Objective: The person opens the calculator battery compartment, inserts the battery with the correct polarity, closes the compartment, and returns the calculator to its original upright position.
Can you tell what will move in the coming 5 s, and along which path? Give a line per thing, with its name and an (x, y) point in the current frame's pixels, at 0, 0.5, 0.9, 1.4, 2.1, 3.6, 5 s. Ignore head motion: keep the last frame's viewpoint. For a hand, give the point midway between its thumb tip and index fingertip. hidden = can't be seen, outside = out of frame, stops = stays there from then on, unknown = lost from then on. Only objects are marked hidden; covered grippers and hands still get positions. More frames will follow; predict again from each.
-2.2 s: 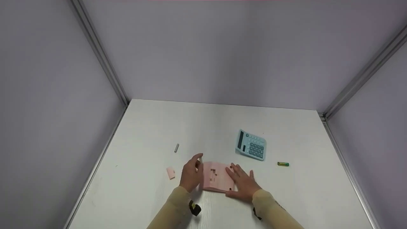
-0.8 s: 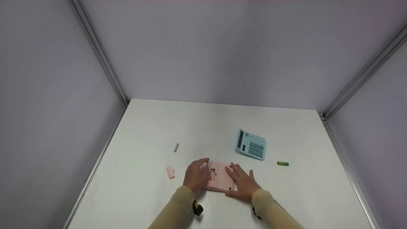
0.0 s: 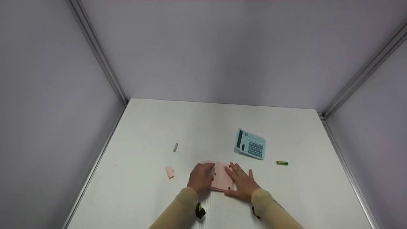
left hand: (213, 170) (214, 171) (213, 170) (213, 173) (214, 173) (213, 181) (212, 174)

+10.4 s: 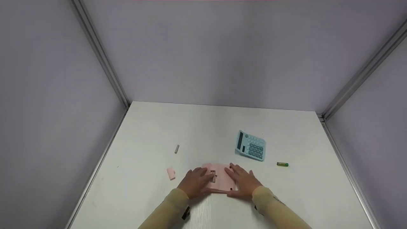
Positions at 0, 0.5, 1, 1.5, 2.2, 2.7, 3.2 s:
left hand: (213, 182) (209, 180) (195, 170) (179, 156) stops

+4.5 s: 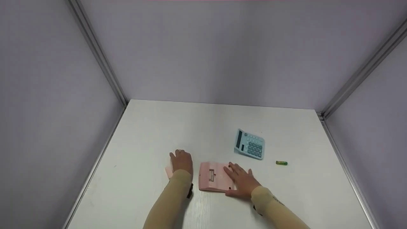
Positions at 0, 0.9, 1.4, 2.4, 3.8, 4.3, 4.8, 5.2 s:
left hand: (184, 158) (183, 159) (185, 158) (198, 159) (214, 176) (214, 174) (212, 173) (212, 169)

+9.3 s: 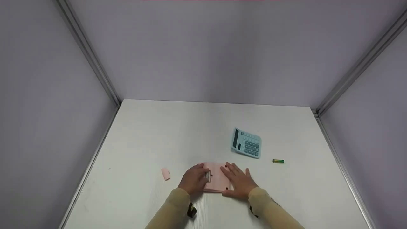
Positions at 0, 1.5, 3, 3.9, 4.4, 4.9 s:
pink battery cover: (166, 174) (166, 174) (166, 174) (167, 174) (168, 173) (185, 169)
left hand: (207, 174) (207, 174) (165, 173) (168, 172) (169, 172) (187, 168)

